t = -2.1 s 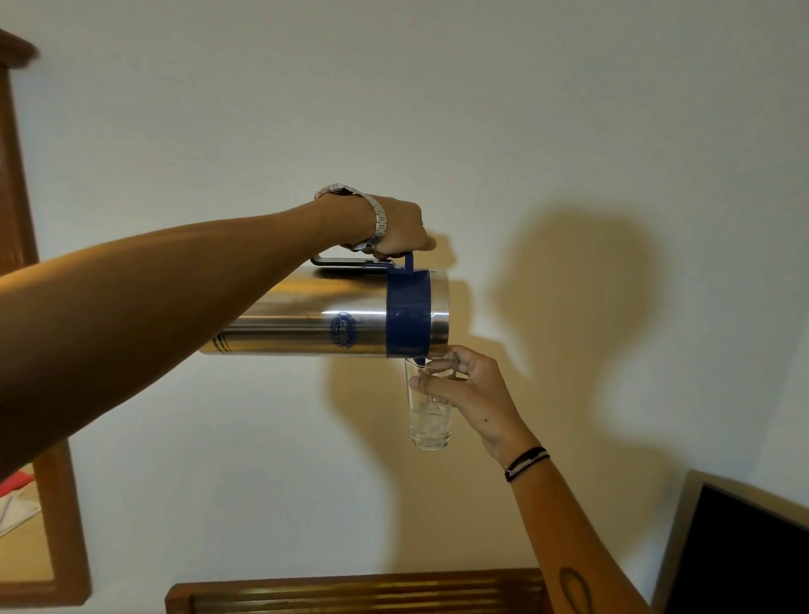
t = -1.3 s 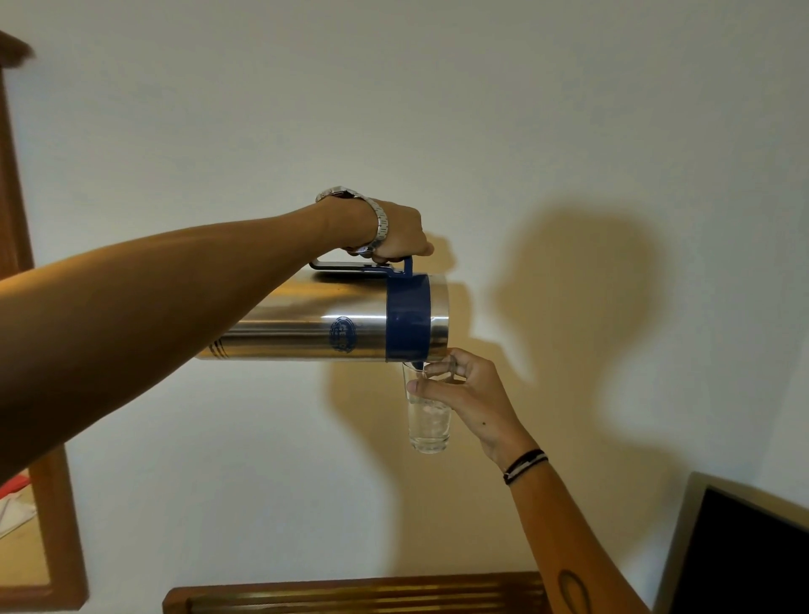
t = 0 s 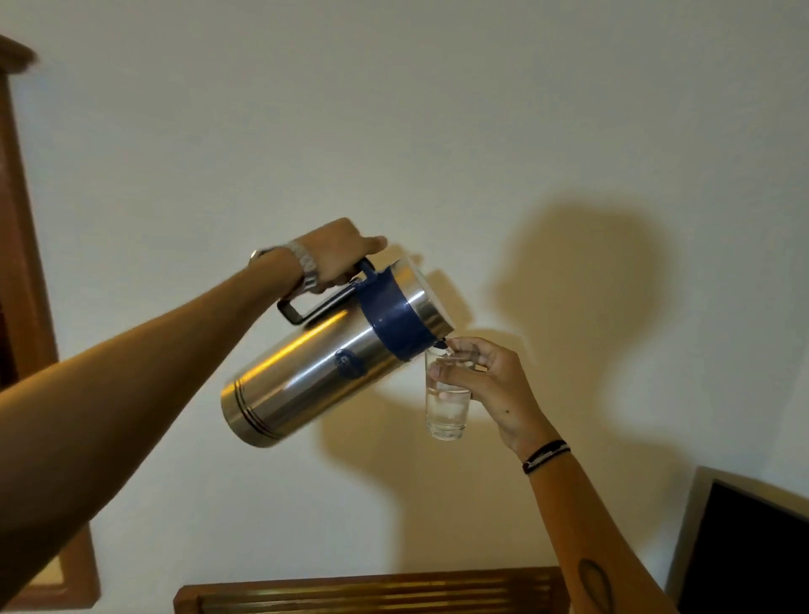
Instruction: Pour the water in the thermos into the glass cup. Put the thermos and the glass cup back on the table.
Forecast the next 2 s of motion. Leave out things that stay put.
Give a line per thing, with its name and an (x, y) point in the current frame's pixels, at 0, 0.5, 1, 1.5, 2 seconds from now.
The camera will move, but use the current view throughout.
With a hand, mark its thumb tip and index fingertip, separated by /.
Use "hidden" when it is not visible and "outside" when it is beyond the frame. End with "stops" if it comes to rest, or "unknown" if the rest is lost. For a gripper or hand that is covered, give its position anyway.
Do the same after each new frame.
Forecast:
steel thermos with blue band and handle: (336, 353) (338, 412) (324, 507) outside outside
clear glass cup: (447, 394) (447, 384) (445, 501) outside outside
left hand: (380, 239)/(355, 270) (270, 336)/(258, 356) (252, 457)/(248, 481) outside outside
right hand: (433, 375)/(441, 346) (435, 372)/(445, 348) (427, 514)/(442, 476) outside outside

